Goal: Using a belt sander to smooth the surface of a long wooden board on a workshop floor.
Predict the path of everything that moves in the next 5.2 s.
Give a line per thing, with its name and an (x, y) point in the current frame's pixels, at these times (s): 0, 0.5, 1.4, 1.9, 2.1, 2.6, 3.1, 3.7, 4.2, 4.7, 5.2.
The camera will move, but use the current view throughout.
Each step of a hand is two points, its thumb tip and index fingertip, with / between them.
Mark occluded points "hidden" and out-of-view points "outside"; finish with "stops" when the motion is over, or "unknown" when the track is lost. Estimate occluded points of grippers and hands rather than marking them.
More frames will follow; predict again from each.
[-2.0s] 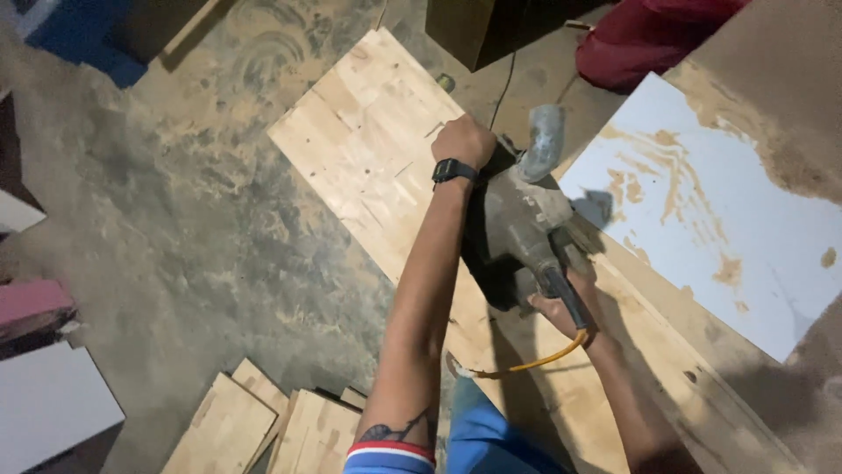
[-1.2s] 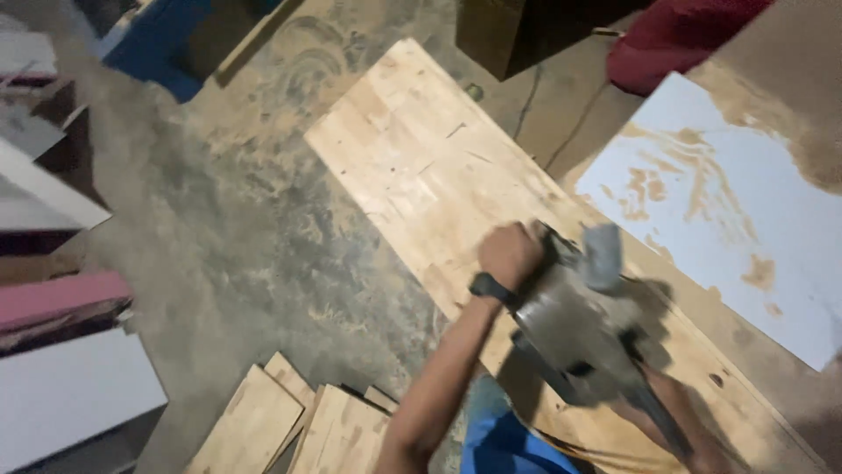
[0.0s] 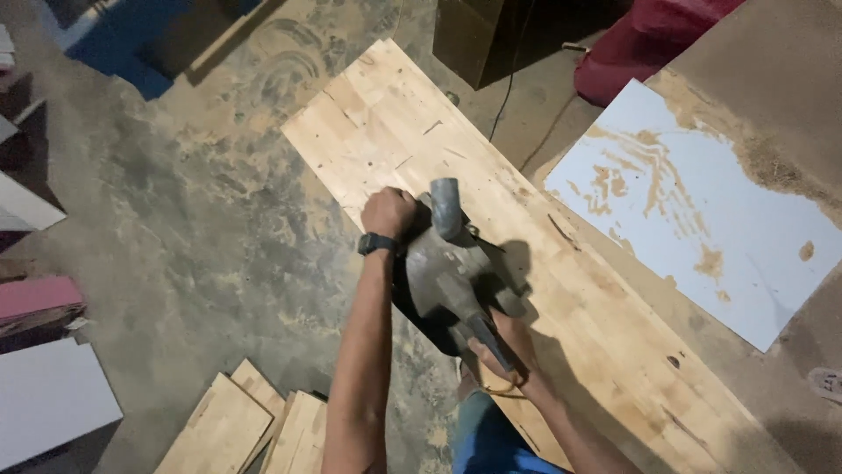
grey belt sander: (447, 274) (427, 266) (537, 353) (458, 255) (433, 222) (501, 287) (587, 381) (473, 289) (396, 226) (459, 326) (653, 432)
left hand: (403, 195)/(403, 204) (395, 179)/(394, 192) (490, 261)/(490, 282) (408, 179)/(410, 190) (390, 155)/(392, 165) (449, 202)/(447, 215) (538, 280)/(533, 306) (423, 203)/(423, 217) (344, 159)/(349, 173) (408, 238)/(408, 251) (609, 310)/(589, 329)
right hand: (470, 339)/(474, 322) (451, 326)/(446, 326) (568, 437)/(570, 411) (487, 317)/(490, 312) (470, 284)/(471, 275) (531, 357)/(539, 344) (613, 441)/(620, 422) (497, 344)/(495, 321) (428, 279)/(426, 266) (496, 382)/(493, 346) outside

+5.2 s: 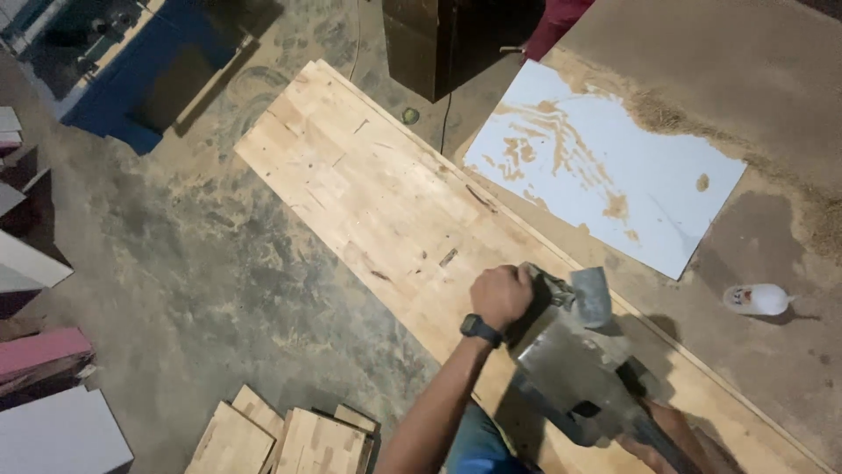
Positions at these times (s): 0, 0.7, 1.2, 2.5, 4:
grey belt sander: (576, 371) (484, 225) (412, 152) (580, 305) (390, 220)
left hand: (523, 265)/(515, 288) (433, 154)/(433, 170) (362, 101)/(364, 114) (519, 211)/(521, 234) (343, 162)/(346, 180)
right hand: (592, 462)/(600, 437) (518, 282)/(527, 278) (452, 205)/(460, 194) (587, 384)/(610, 370) (433, 264)/(431, 256)

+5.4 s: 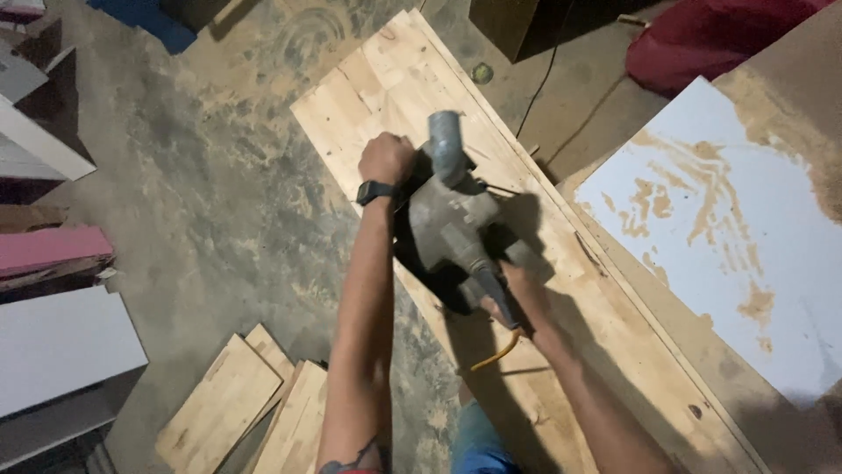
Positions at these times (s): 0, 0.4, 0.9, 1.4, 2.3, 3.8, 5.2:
grey belt sander: (453, 226) (515, 214) (568, 254) (525, 294) (427, 326) (584, 257) (498, 332)
left hand: (406, 143)/(406, 157) (474, 122)/(470, 140) (535, 152)/(528, 165) (483, 197)/(477, 211) (387, 242)/(388, 250) (550, 161)/(540, 175) (462, 238)/(459, 252)
right hand: (484, 302)/(489, 288) (532, 292)/(546, 288) (576, 342)/(585, 339) (537, 376)/(544, 361) (470, 368)/(458, 354) (603, 348)/(609, 338) (522, 407)/(524, 393)

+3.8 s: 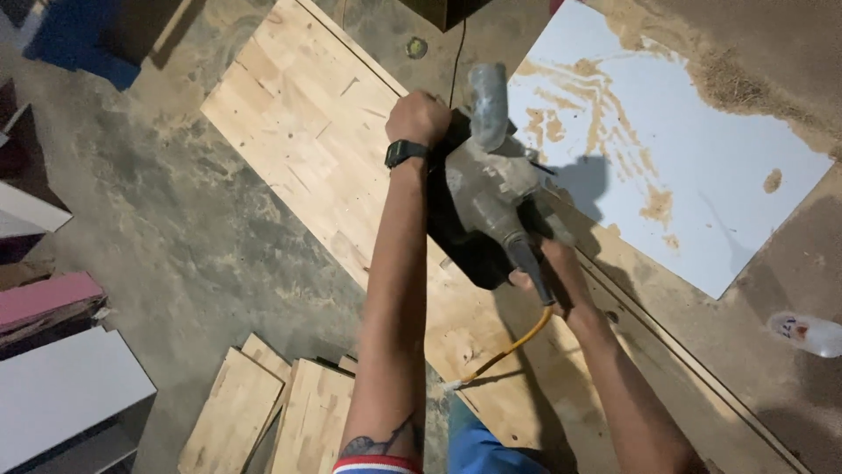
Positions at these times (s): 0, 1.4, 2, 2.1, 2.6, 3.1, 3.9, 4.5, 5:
grey belt sander: (489, 191) (426, 280) (398, 320) (399, 323) (433, 340) (507, 303) (594, 288) (548, 302) (493, 345)
left hand: (439, 104)/(437, 121) (374, 197)/(379, 212) (345, 239)/(353, 250) (345, 246)/(351, 256) (375, 264)/(382, 279) (449, 217)/(449, 229) (549, 186)/(544, 198) (496, 211)/(490, 221) (440, 255)/(440, 269)
right hand: (521, 274)/(527, 264) (458, 345)/(461, 333) (439, 378)/(444, 355) (440, 377)/(440, 355) (480, 397)/(467, 367) (537, 377)/(547, 372) (609, 374)/(616, 363) (564, 367)/(577, 348) (521, 417)/(530, 414)

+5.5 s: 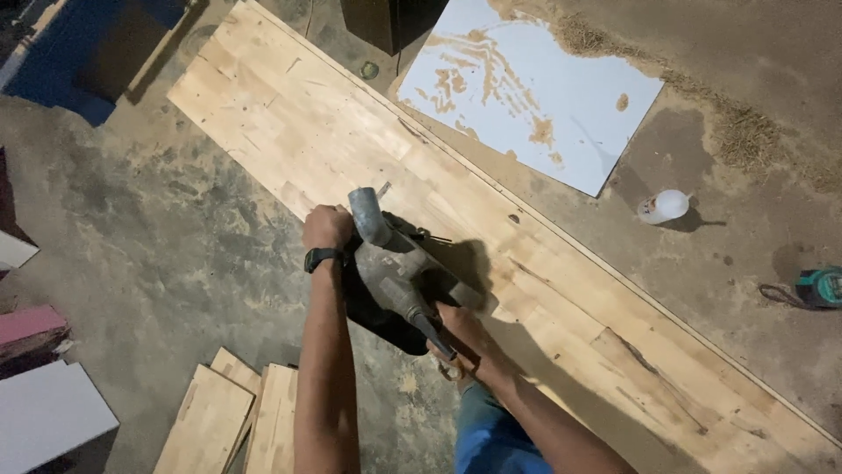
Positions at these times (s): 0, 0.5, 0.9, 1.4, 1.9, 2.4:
grey belt sander: (391, 278) (393, 300) (438, 280) (500, 243) (455, 245) (455, 265)
left hand: (338, 211)/(348, 231) (341, 231)/(348, 243) (387, 212)/(389, 225) (463, 162)/(450, 174) (491, 277)/(466, 248) (489, 288)/(456, 233)
right hand: (427, 327)/(428, 318) (434, 347)/(437, 331) (475, 342)/(473, 320) (512, 312)/(521, 297) (456, 274)/(453, 266) (461, 295)/(461, 296)

